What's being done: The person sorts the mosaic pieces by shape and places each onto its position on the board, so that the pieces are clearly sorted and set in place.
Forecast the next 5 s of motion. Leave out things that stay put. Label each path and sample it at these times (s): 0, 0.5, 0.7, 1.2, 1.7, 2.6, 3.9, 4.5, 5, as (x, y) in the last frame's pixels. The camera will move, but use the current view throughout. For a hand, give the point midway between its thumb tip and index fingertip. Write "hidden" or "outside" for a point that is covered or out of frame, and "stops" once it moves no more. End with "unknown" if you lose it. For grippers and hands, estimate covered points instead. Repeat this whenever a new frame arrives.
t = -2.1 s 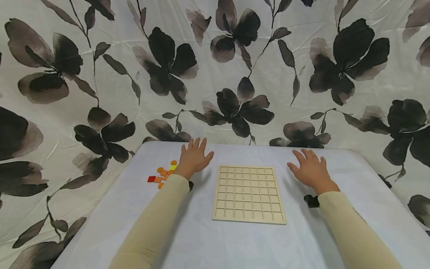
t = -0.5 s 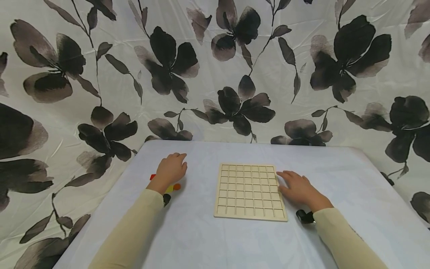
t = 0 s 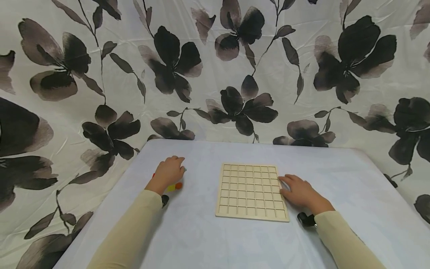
orange round mosaic piece: hidden hidden hidden (177, 177) (178, 177) (195, 177) (213, 185) (219, 188) (221, 190)
left hand: (178, 163) (173, 169) (173, 173) (172, 179) (173, 179) (190, 177) (209, 184) (214, 188) (217, 190)

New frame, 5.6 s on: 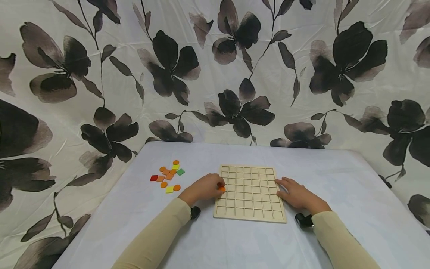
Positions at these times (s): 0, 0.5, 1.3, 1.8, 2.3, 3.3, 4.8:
left hand: (217, 189) (219, 187) (218, 186) (218, 186) (216, 186) (192, 183) (174, 188)

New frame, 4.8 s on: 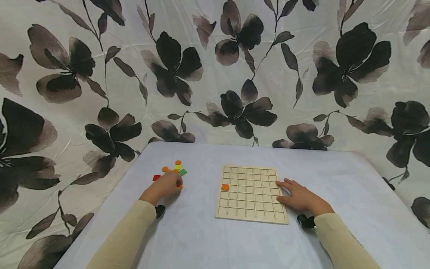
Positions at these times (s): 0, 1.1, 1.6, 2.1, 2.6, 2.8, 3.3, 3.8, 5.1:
orange round mosaic piece: (180, 188) (195, 184) (205, 183) (216, 184) (223, 186) (226, 186) (231, 187) stops
left hand: (176, 188) (191, 185) (202, 184) (212, 185) (218, 187) (221, 186) (226, 186) (228, 188) (228, 188)

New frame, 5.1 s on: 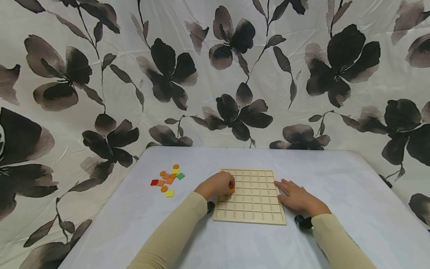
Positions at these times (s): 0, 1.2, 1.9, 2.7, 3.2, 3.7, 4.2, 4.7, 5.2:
left hand: (226, 190) (209, 188) (192, 188) (174, 186) (168, 186) (162, 188) stops

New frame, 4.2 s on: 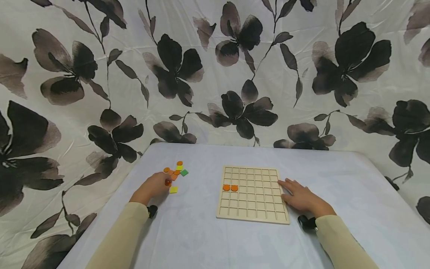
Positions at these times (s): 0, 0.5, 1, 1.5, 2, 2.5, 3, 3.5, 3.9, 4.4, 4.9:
orange round mosaic piece: (168, 185) (168, 185) (169, 185) (175, 183) (185, 180) (193, 180) (199, 178) (207, 178) (215, 180) (224, 182) (232, 186)
left hand: (164, 185) (164, 186) (164, 186) (171, 184) (181, 181) (188, 180) (194, 179) (203, 180) (211, 181) (219, 183) (227, 185)

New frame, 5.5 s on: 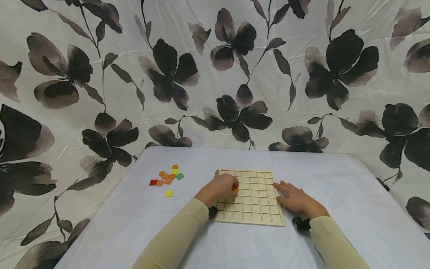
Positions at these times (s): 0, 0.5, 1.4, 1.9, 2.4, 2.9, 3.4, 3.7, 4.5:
left hand: (231, 190) (232, 191) (234, 191) (233, 191) (225, 185) (212, 183) (199, 184) (191, 184) (175, 180)

